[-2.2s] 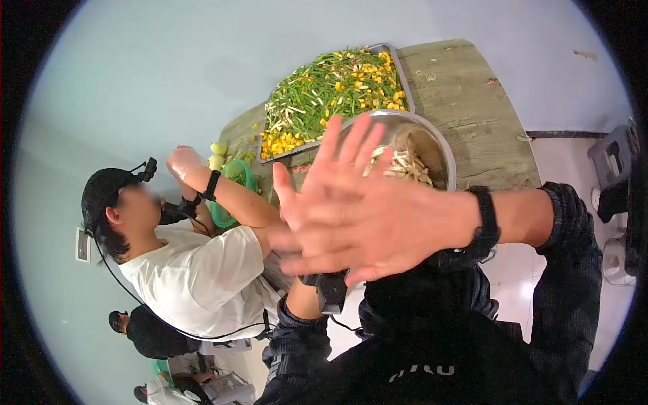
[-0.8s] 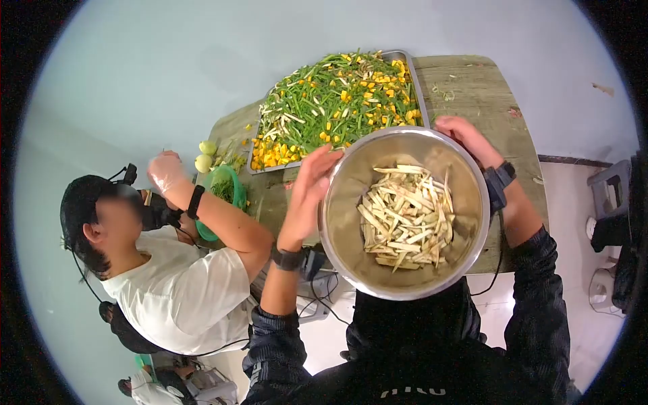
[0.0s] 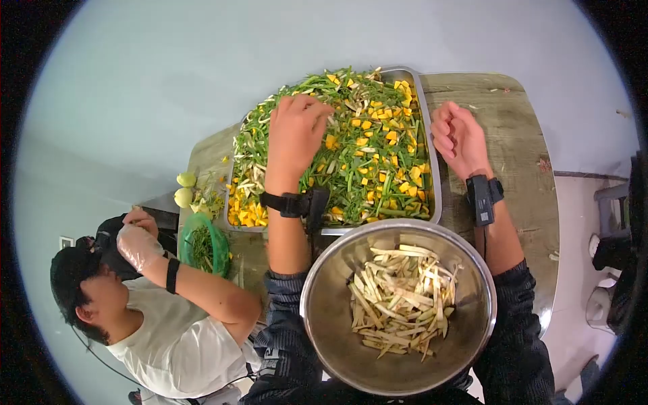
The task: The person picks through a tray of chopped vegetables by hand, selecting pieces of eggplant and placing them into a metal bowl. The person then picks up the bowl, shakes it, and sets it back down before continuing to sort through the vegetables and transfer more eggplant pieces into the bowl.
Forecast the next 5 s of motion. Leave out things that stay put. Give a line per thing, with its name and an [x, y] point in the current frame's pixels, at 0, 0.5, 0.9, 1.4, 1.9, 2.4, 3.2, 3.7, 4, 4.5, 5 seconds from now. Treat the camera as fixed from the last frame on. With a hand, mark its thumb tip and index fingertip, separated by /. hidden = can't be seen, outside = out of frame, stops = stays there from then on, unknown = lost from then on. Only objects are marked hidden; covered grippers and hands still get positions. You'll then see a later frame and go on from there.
left hand: [323, 119]/[329, 111] [320, 125]/[321, 116] [318, 124]/[320, 120] [292, 107]/[293, 95] [352, 159]/[359, 143] [346, 122]/[351, 110] [350, 132]/[349, 124] [237, 186]/[233, 185] [250, 195]/[244, 195] [257, 198]/[253, 197] [261, 200]/[257, 199]
right hand: [454, 101]/[445, 120] [455, 101]/[445, 115] [455, 102]/[445, 113] [455, 102]/[446, 114] [454, 103]/[446, 115] [452, 104]/[445, 117] [413, 124]/[422, 103] stops

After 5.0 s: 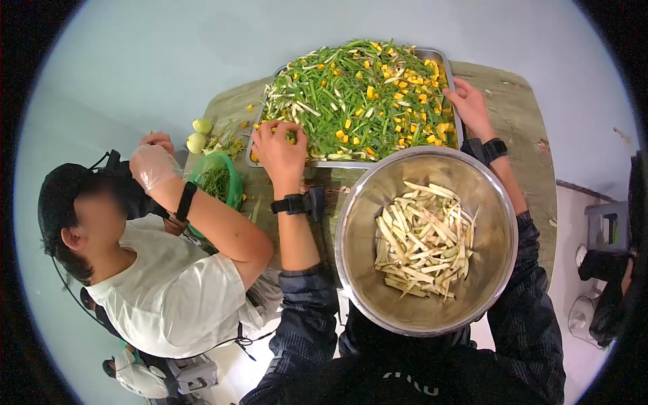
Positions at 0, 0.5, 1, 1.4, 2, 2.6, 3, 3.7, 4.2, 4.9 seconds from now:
round metal bowl: [426, 241] [426, 241] [426, 241] [426, 241] [427, 238] [524, 184] [522, 164] stops
bunch of eggplant strips: hidden hidden hidden [292, 105] [354, 148] [361, 195] [384, 218] [387, 197] [381, 199] [377, 192]
left hand: [298, 132]/[294, 131] [288, 115]/[281, 118] [295, 118]/[288, 120] [289, 106]/[280, 111] [349, 156]/[347, 158] [351, 197]/[352, 200] [379, 217]/[379, 216] [376, 190]/[365, 184] [315, 133]/[312, 130] [268, 123]/[264, 118]
right hand: [444, 90]/[451, 80] [444, 90]/[449, 79] [443, 91]/[448, 79] [477, 85]/[471, 83] [498, 206]/[488, 209] [576, 224]/[566, 218] [532, 259]/[522, 253] [387, 173]/[362, 180] [375, 184]/[365, 196] [367, 186]/[372, 203]

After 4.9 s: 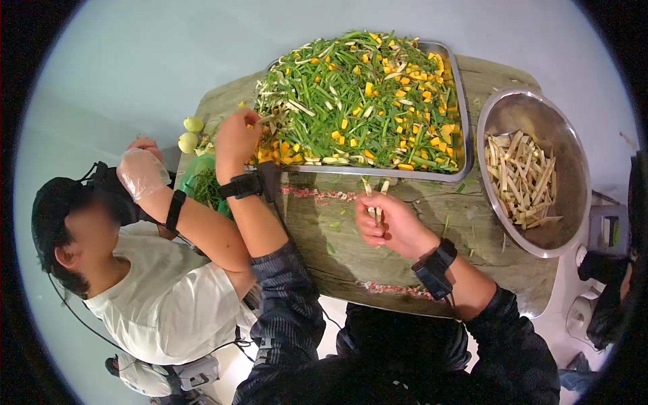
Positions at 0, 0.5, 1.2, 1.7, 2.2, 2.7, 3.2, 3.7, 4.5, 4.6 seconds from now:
bunch of eggplant strips: [376, 202] [382, 213] [386, 196] [388, 198] [384, 204] [390, 203] [389, 201] [413, 215] [387, 212] [388, 211]
pale eggplant strip: hidden [403, 196] [390, 172] [392, 193] [380, 216] hidden hidden hidden hidden hidden
pale eggplant strip: hidden hidden hidden hidden hidden [393, 76] [393, 145] hidden hidden hidden
left hand: [258, 124]/[254, 118] [380, 183]/[382, 174] [371, 169]/[370, 166] [374, 195]/[369, 184] [365, 144]/[351, 144] [391, 78]/[382, 73] [381, 146]/[378, 138] [404, 200]/[397, 193] [394, 145]/[390, 142] [395, 147]/[393, 144]
right hand: [365, 196]/[370, 215] [381, 207]/[376, 198] [371, 209]/[366, 199] [382, 195]/[366, 197] [382, 186]/[376, 215] [376, 196]/[394, 224] [379, 190]/[377, 216] [405, 177]/[381, 196] [369, 205]/[378, 225] [370, 203]/[379, 222]

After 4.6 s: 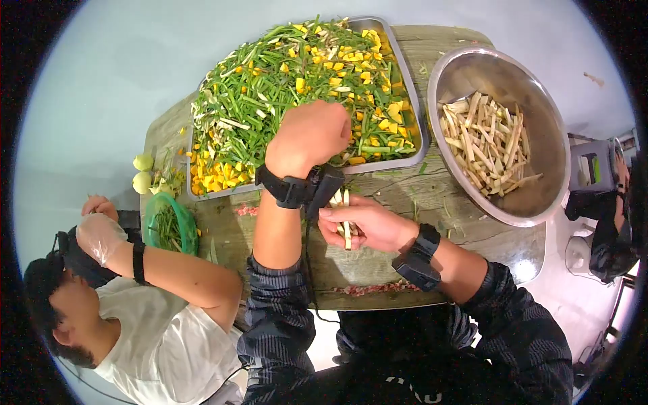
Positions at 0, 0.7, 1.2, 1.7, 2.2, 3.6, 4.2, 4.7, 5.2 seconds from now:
bunch of eggplant strips: [344, 215] [349, 207] [359, 205] [352, 201] [357, 196] [355, 194] [355, 202] stops
pale eggplant strip: hidden hidden hidden hidden hidden [333, 121] [318, 129] [331, 132] [315, 137]
left hand: [340, 140]/[337, 137] [342, 135]/[338, 128] [359, 191]/[359, 176] [334, 135]/[330, 131] [333, 147]/[335, 141] [335, 119]/[325, 112] [311, 130]/[304, 126] [325, 142]/[323, 122] [322, 143]/[317, 132]
right hand: [322, 211]/[337, 229] [330, 199]/[341, 220] [355, 169]/[336, 190] [335, 182]/[345, 207] [341, 179]/[351, 202] [340, 177]/[351, 202] [343, 168]/[349, 202] [346, 164]/[349, 202] [343, 163]/[346, 201]

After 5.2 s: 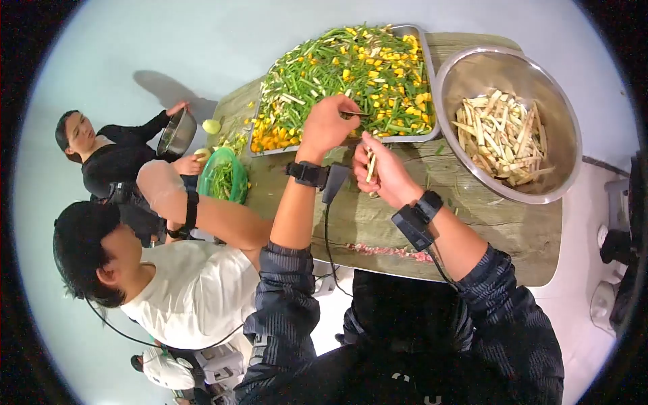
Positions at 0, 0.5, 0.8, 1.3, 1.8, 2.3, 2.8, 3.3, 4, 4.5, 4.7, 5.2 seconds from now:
pale eggplant strip: [352, 113] [350, 99] [354, 141] [337, 108] [349, 107] hidden hidden hidden hidden hidden hidden hidden
left hand: [357, 118]/[354, 111] [348, 107]/[346, 108] [352, 156]/[347, 151] [339, 108]/[337, 108] [343, 109]/[344, 107] [365, 170]/[359, 164] [370, 192]/[354, 169] [371, 205]/[356, 173] [372, 194]/[364, 195] [307, 136]/[302, 132] [316, 136]/[315, 133] [312, 139]/[315, 139]
right hand: [367, 131]/[366, 160] [358, 142]/[364, 162] [366, 134]/[367, 162] [367, 132]/[367, 162] [366, 133]/[365, 162] [361, 141]/[355, 161] [363, 151]/[369, 168] [364, 153]/[366, 167] [372, 144]/[375, 159] [360, 156]/[367, 167] stops

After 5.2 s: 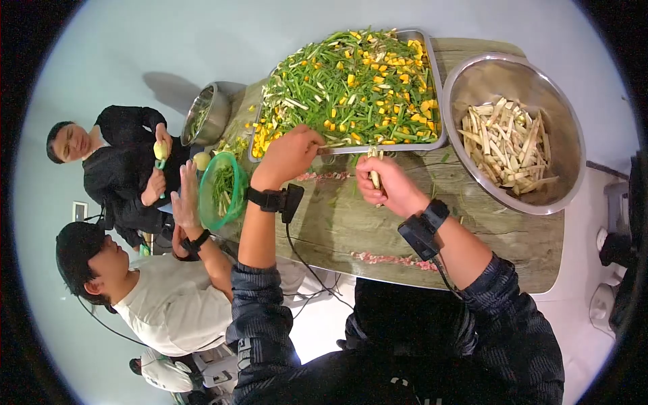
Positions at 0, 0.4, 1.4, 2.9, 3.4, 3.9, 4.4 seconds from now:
left hand: [315, 144]/[318, 145] [317, 146]/[316, 143] [317, 147]/[317, 143] [350, 174]/[352, 160] [334, 138]/[337, 129] [322, 135]/[316, 131] [318, 135]/[317, 129]
right hand: [361, 164]/[370, 176] [360, 166]/[369, 179] [357, 167]/[367, 178] [364, 150]/[358, 168] [366, 155]/[364, 173] stops

